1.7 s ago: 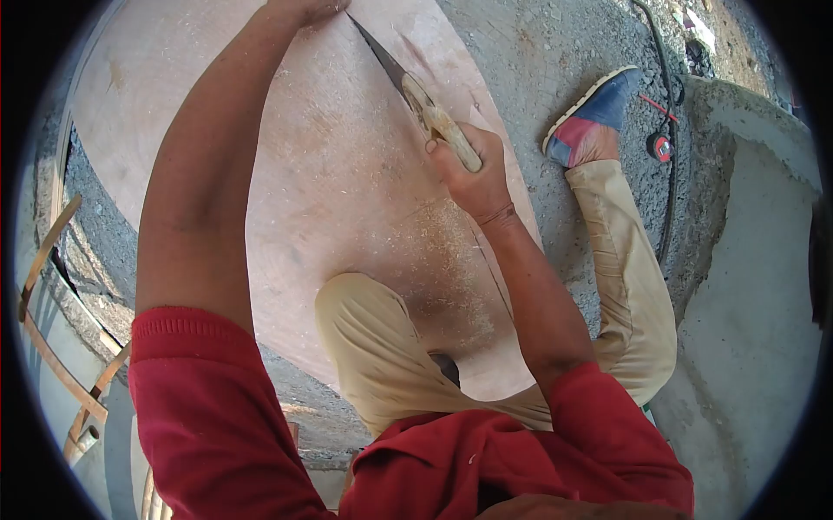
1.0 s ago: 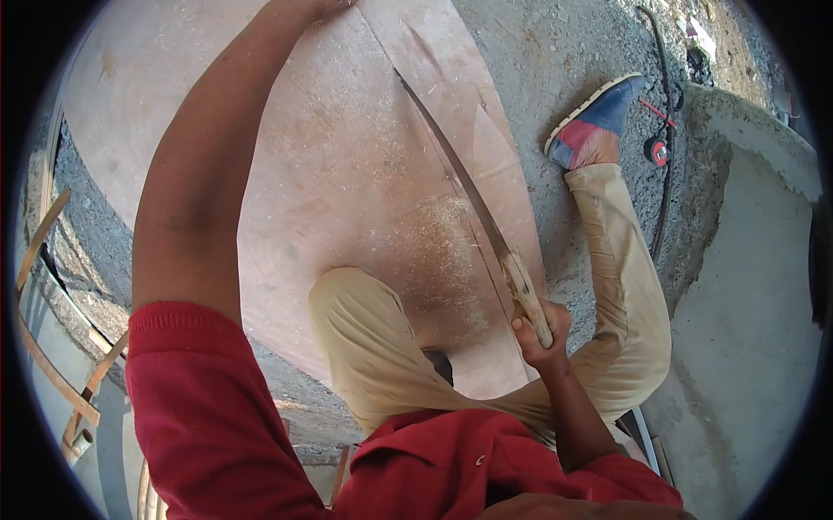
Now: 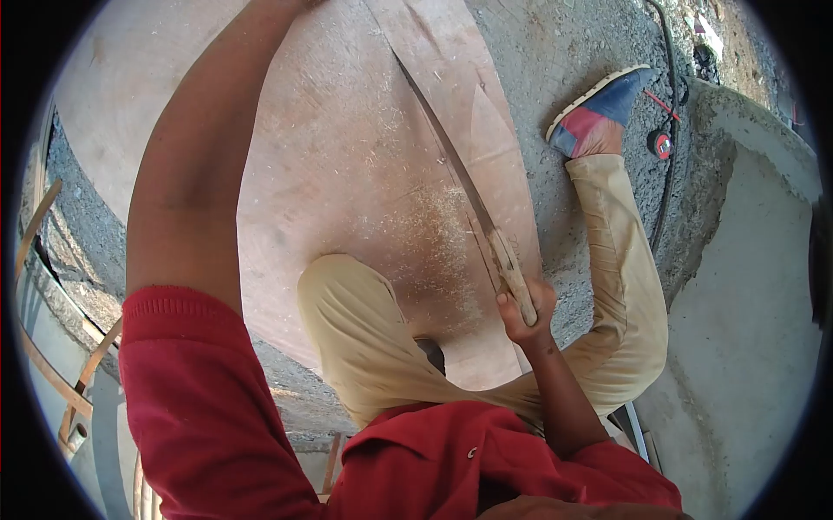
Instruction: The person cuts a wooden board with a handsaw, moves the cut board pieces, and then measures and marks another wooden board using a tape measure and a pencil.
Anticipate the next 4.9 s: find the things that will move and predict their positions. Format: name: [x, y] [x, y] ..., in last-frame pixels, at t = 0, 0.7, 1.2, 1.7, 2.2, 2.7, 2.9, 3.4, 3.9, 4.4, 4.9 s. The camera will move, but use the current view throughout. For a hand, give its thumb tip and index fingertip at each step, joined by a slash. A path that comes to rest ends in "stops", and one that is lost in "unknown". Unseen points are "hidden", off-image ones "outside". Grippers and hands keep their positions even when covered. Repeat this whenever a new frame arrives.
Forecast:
handsaw with wooden handle: [476, 205] [449, 137] [446, 136] [445, 154] [448, 160] [481, 227] [453, 157] [474, 210] [485, 242] [497, 266] [499, 281]
left hand: outside outside [352, 160]/[284, 87] [345, 181]/[288, 103] [259, 163]/[214, 144] unknown
right hand: [499, 293]/[500, 293] [463, 207]/[468, 213] [466, 202]/[470, 211] [461, 203]/[463, 198] [457, 211]/[462, 209] [500, 292]/[498, 286] [466, 213]/[471, 219] [487, 268]/[490, 271] [498, 305]/[501, 303] [511, 340]/[514, 340] [511, 350]/[513, 350]

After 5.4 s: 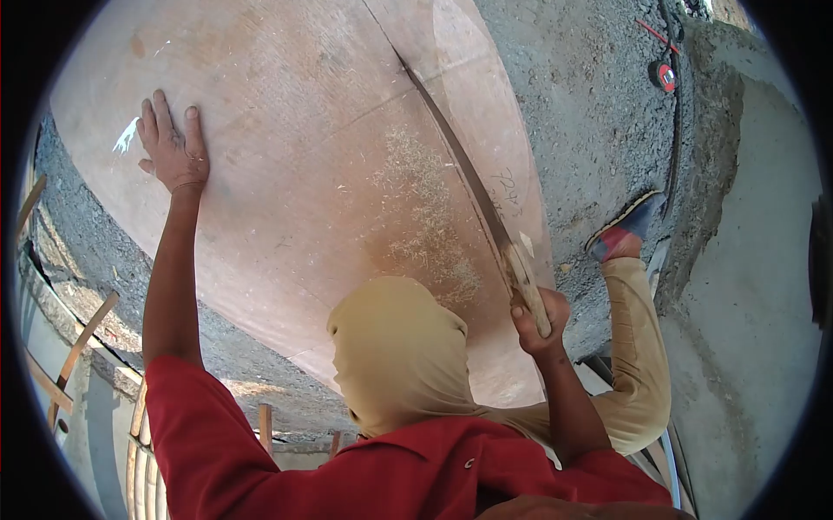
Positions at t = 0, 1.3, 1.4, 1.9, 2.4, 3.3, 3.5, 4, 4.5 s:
handsaw with wooden handle: [484, 201] [494, 229] [482, 200] [480, 204] [493, 232] [631, 82] [631, 82] [631, 82] hidden
long narrow plywood strip: [466, 71] [466, 71] [466, 71] [466, 71] [466, 71] [466, 71] [473, 36] [659, 92] hidden
right hand: [512, 304]/[515, 306] [522, 327]/[527, 326] [508, 288]/[514, 292] [502, 284]/[507, 288] [518, 316]/[524, 319] [557, 117]/[580, 85] [488, 82]/[515, 43] [597, 71]/[608, 65] unknown

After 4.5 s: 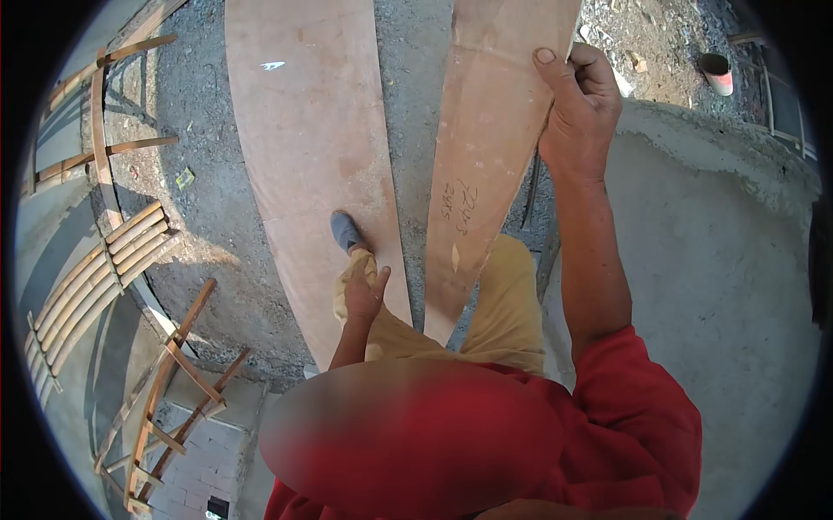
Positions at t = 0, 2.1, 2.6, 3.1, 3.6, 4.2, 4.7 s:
long narrow plywood strip: [497, 97] hidden hidden hidden hidden hidden outside

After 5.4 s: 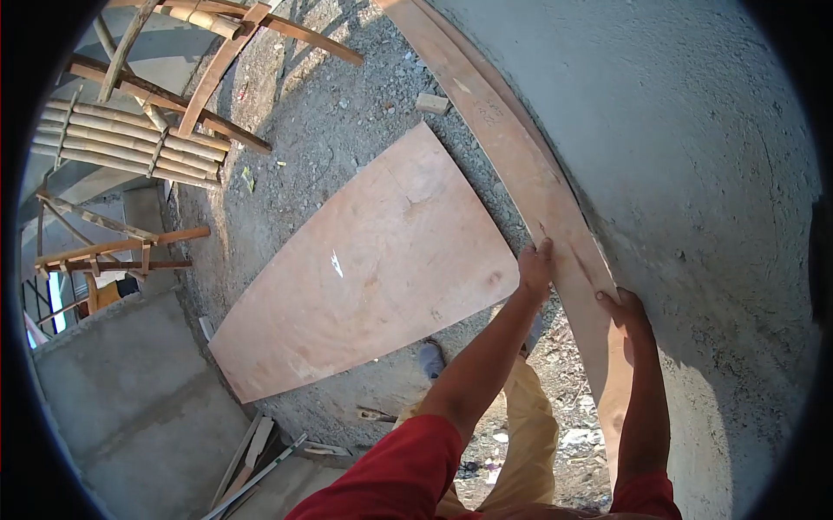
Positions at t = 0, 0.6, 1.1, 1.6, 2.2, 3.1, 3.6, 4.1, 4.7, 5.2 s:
long narrow plywood strip: [553, 214] [556, 214] [445, 125] stops
left hand: [550, 241]/[553, 238] [467, 394]/[451, 378] [471, 504]/[461, 484] [479, 511]/[485, 496] outside outside/[432, 519] [310, 517]/[321, 513] [254, 493]/[260, 491] [230, 481]/[235, 482] [254, 424]/[255, 418]
right hand: [597, 294]/[602, 290] [590, 290]/[605, 264] [533, 452]/[537, 433] [583, 409]/[591, 406] [474, 506]/[488, 502] [399, 475]/[405, 470] [275, 485]/[278, 474] [273, 464]/[281, 458] [247, 496]/[255, 500] [312, 409]/[320, 410]

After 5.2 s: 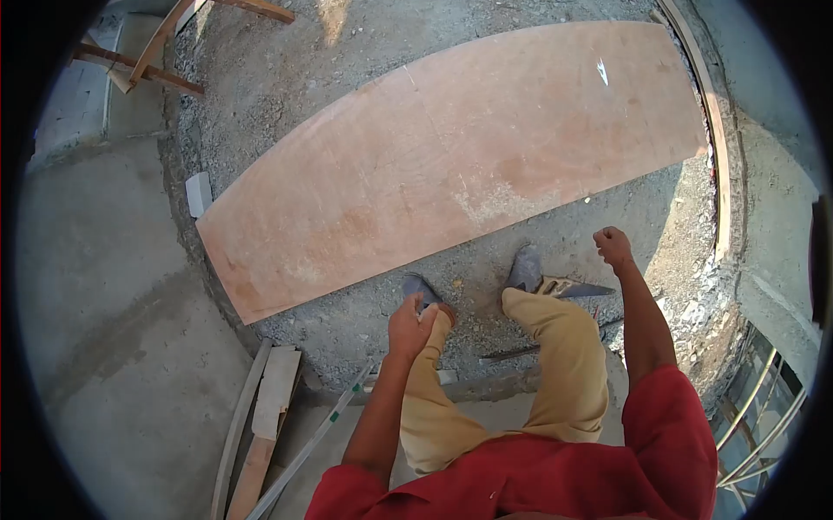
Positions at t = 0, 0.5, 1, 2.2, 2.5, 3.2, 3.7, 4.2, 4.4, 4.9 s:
plywood panel with white mark: [579, 104] [562, 114] [579, 113] [552, 142] [496, 108] [472, 176] [504, 128] [489, 122] [550, 141] [589, 172]
left hand: [435, 307]/[420, 296] [454, 208]/[431, 165] [457, 207]/[437, 164] [462, 201]/[445, 168] [453, 185]/[438, 171] [483, 212]/[503, 222] [491, 196]/[501, 191] [363, 200]/[370, 188] [380, 188]/[392, 185] [489, 148]/[471, 149]
right hand: [594, 238]/[597, 240] [614, 171]/[607, 173] [634, 172]/[629, 178] [632, 199]/[639, 188] [554, 143]/[574, 147] [517, 288]/[539, 294] [609, 353]/[608, 342] [610, 192]/[610, 168] [607, 211]/[607, 194] [637, 244]/[637, 236]

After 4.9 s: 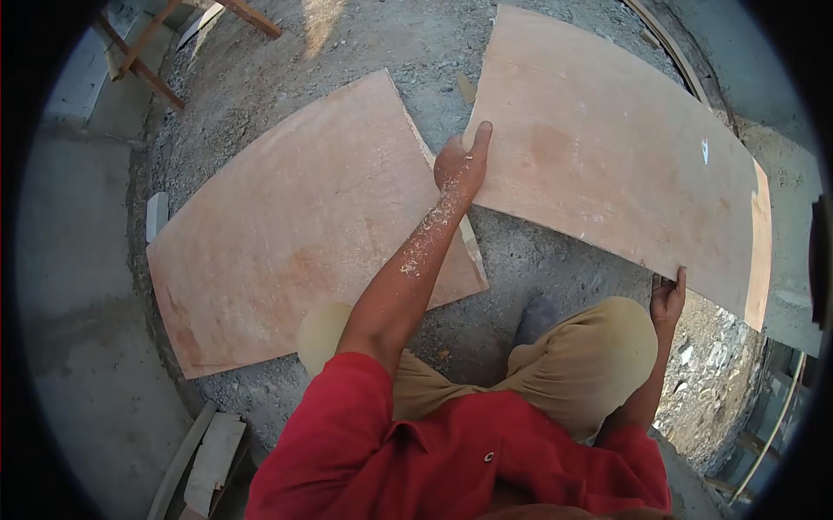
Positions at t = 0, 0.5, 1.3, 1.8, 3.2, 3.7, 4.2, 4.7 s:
plywood panel with white mark: [625, 156] [605, 164] stops
plywood panel with brown stains: [306, 234] [306, 234] [312, 230] [310, 195] [395, 174] [415, 179] [448, 166] [529, 198]
left hand: [484, 128]/[458, 144] [436, 166]/[416, 156] [253, 353]/[266, 354] [241, 321]/[244, 312] [243, 320]/[247, 333] [255, 345]/[278, 350] [272, 272]/[281, 283] [302, 220]/[292, 221]
right hand: [682, 266]/[677, 259] [362, 352]/[314, 309] [446, 244]/[467, 236] [470, 84]/[469, 102] [535, 217]/[532, 219] [526, 189]/[521, 197] [617, 207]/[605, 212] [536, 346]/[537, 343]

